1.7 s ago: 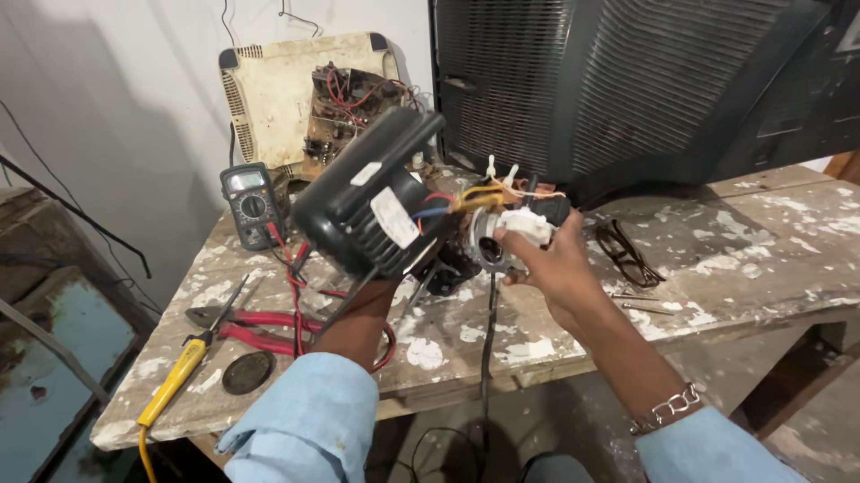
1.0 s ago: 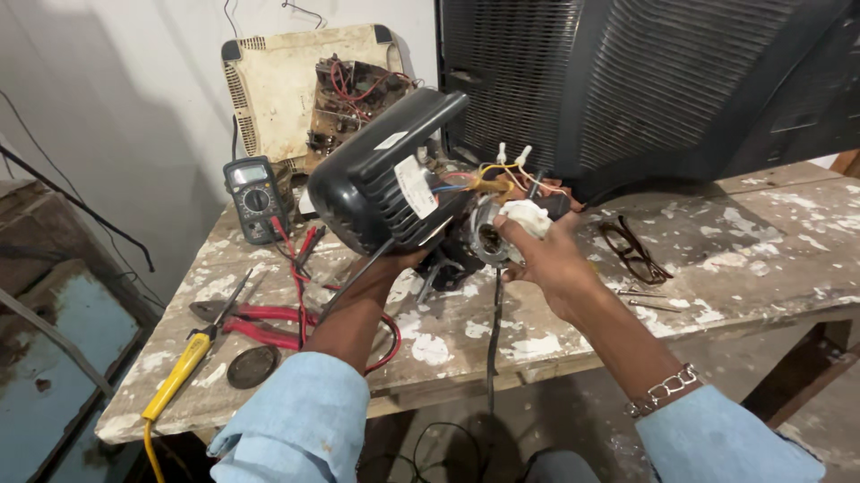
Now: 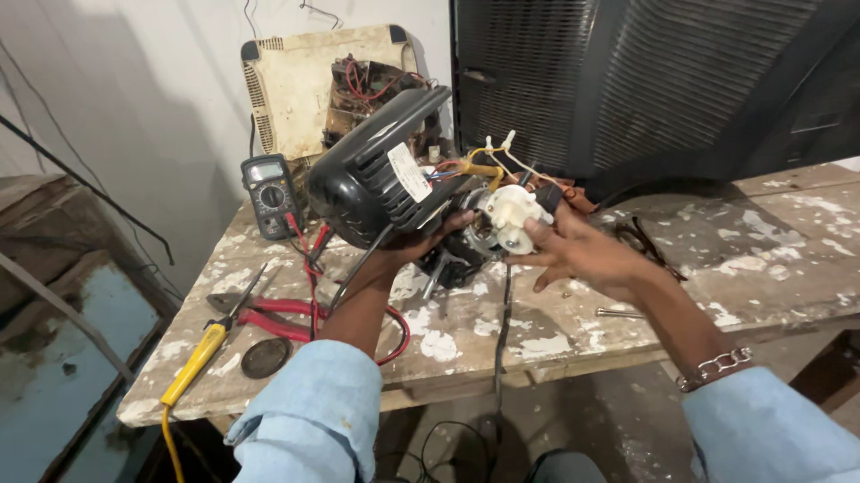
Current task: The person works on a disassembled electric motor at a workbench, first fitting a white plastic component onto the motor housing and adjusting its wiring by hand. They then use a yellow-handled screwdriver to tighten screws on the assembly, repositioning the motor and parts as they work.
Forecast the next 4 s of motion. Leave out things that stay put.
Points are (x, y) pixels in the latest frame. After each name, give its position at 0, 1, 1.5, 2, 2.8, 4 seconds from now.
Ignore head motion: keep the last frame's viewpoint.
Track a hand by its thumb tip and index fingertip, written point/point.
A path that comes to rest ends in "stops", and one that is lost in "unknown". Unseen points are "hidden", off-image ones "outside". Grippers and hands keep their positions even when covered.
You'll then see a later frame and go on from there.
black plastic motor housing: (380, 172) (344, 195) (319, 204) (324, 205) (352, 182) (361, 177)
motor with white plastic gearbox: (508, 220) (482, 221) (466, 222) (472, 221) (490, 211) (493, 211)
left hand: (479, 212)/(467, 162) (446, 217)/(434, 186) (443, 232)/(429, 195) (447, 230)/(429, 193) (466, 225)/(453, 184) (468, 221)/(457, 180)
right hand: (529, 221)/(533, 190) (504, 239)/(492, 216) (495, 233)/(483, 222) (498, 237)/(499, 213) (476, 208)/(536, 176) (469, 197)/(526, 182)

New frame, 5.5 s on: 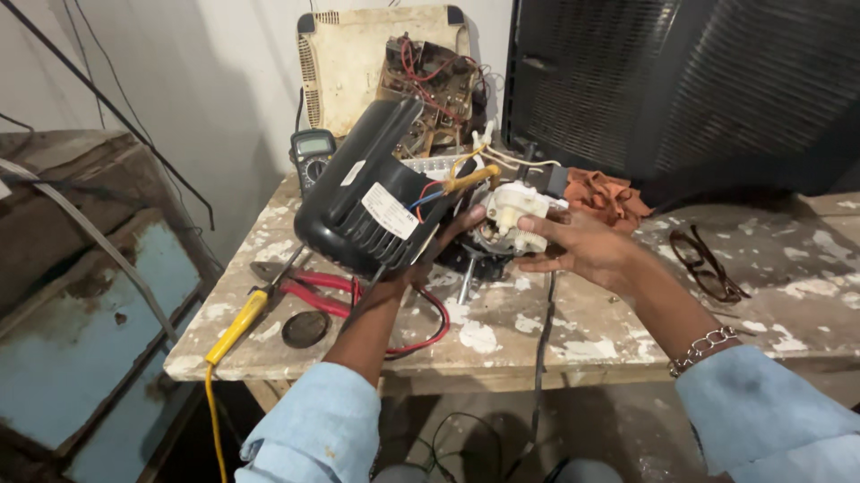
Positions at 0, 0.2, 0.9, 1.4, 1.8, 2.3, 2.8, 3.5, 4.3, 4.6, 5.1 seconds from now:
black plastic motor housing: (367, 197) (370, 195) (368, 190) (369, 189) (370, 191) (370, 202) (367, 206) (371, 225) (384, 246) stops
motor with white plastic gearbox: (513, 217) (514, 219) (517, 216) (514, 217) (513, 217) (505, 217) (505, 217) (490, 214) (481, 217) stops
left hand: (473, 209)/(466, 181) (473, 206)/(468, 179) (490, 198)/(486, 184) (490, 198)/(481, 182) (491, 196)/(482, 181) (483, 191)/(476, 178) (491, 197)/(470, 169) (458, 213)/(436, 218) (483, 266)/(434, 241) (508, 275)/(461, 231) (547, 310)/(534, 267)
right hand: (525, 223)/(515, 208) (526, 222)/(519, 206) (531, 223)/(536, 192) (529, 228)/(546, 199) (535, 229)/(529, 218) (532, 229)/(515, 218) (536, 229)/(526, 216) (606, 284)/(603, 275) (575, 294)/(583, 290) (567, 306)/(569, 282) (582, 315)/(582, 286)

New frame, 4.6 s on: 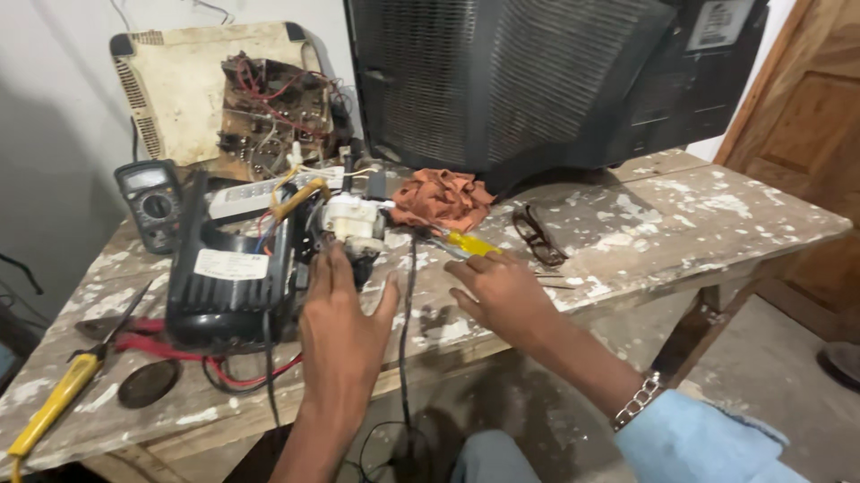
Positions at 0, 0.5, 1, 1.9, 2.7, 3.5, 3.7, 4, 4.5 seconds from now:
left hand: (389, 278)/(335, 244) (435, 302)/(415, 265) (493, 308)/(488, 282) (502, 310)/(510, 290) (513, 306)/(505, 287) (493, 292)/(488, 280) (491, 297)/(487, 287) (492, 302)/(487, 283) (509, 296)/(505, 274)
right hand: (454, 294)/(452, 272) (468, 299)/(463, 274) (528, 279)/(523, 272) (538, 306)/(543, 301) (521, 296)/(520, 282) (536, 282)/(539, 269) (536, 287)/(538, 274) (532, 291)/(535, 279) (524, 288)/(525, 275)

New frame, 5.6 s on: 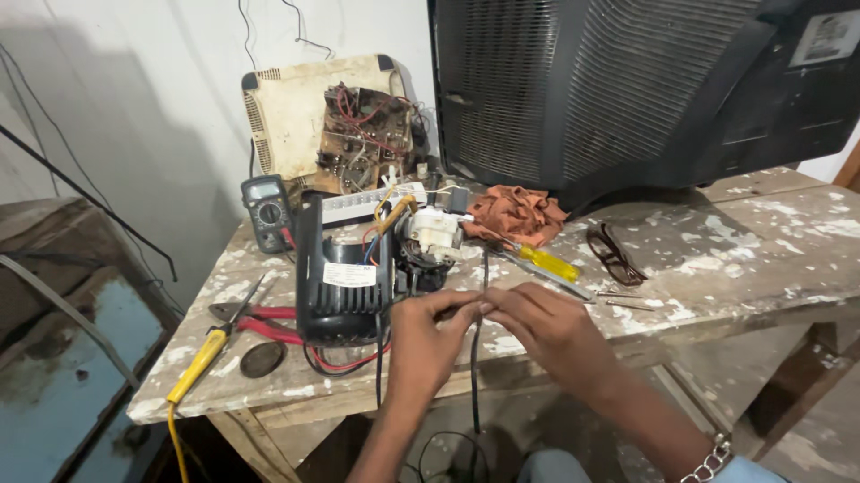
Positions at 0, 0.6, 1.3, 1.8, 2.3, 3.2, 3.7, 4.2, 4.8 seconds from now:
long metal screw: (481, 301) (485, 277) (471, 263) stops
left hand: (482, 307)/(480, 293) (462, 341)/(458, 320) (464, 297)/(424, 285) (453, 283)/(414, 280) (454, 287)/(421, 286) (456, 294)/(427, 286) (457, 293)/(428, 284) (456, 293)/(434, 286) (455, 293)/(424, 281)
right hand: (491, 322)/(487, 294) (491, 283)/(493, 275) (483, 266)/(483, 255) stops

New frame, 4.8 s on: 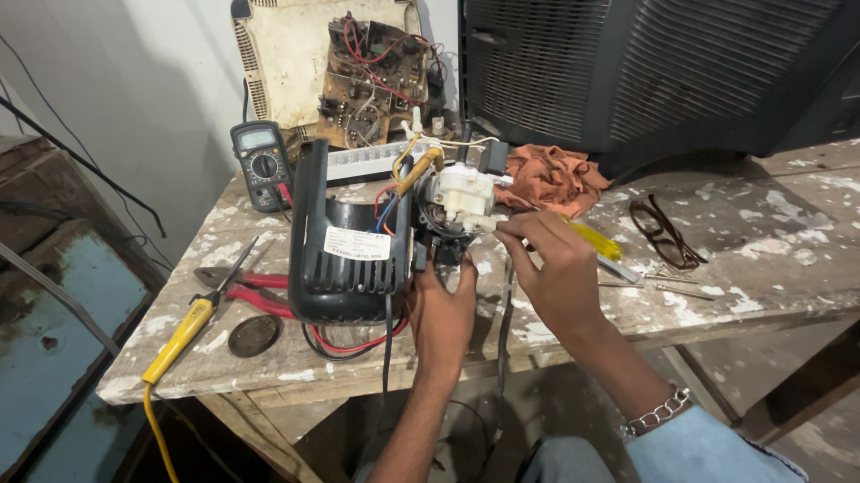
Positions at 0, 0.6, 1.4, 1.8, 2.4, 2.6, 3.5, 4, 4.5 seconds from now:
black plastic motor housing: (351, 247) (351, 247) (351, 247) (349, 243) (360, 247) (361, 248) (365, 249) stops
left hand: (468, 262)/(434, 248) (469, 263)/(431, 246) (471, 265)/(433, 244) (476, 257)/(448, 244) (480, 258)/(459, 247) (481, 260)/(460, 248) (486, 263)/(467, 252) stops

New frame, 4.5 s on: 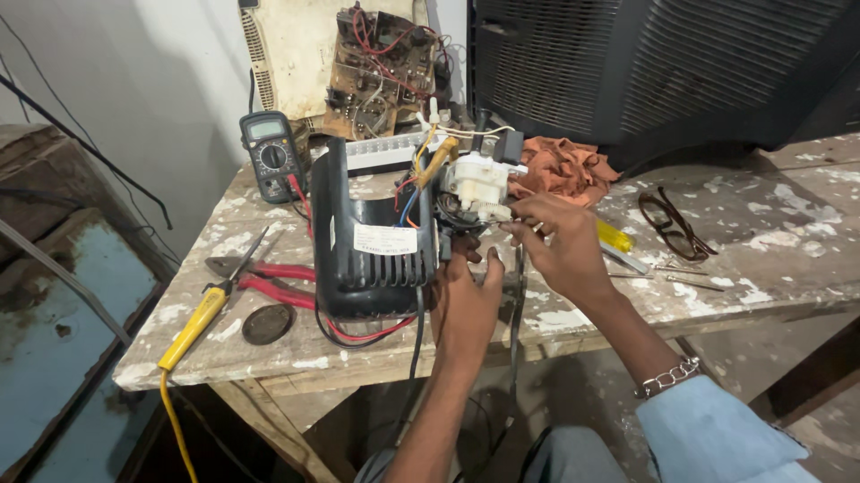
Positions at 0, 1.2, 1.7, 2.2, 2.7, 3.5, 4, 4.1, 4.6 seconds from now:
black plastic motor housing: (375, 240) (360, 230) stops
yellow-handled screwdriver: (605, 232) (605, 232) (605, 232) (605, 232) (593, 215) (584, 201) (642, 233) (630, 245) (629, 254)
left hand: (495, 256)/(477, 246) (507, 229)/(481, 196) (492, 237)/(474, 205) (495, 234)/(485, 226) (495, 234)/(482, 229) (490, 233)/(477, 231) (487, 228)/(474, 225) stops
right hand: (509, 228)/(513, 209) (509, 239)/(510, 207) (511, 230)/(520, 210) (511, 228)/(520, 213) (540, 223)/(546, 211) (604, 211)/(619, 203) (672, 255)/(695, 214) (661, 272)/(685, 226) (649, 285)/(670, 233)

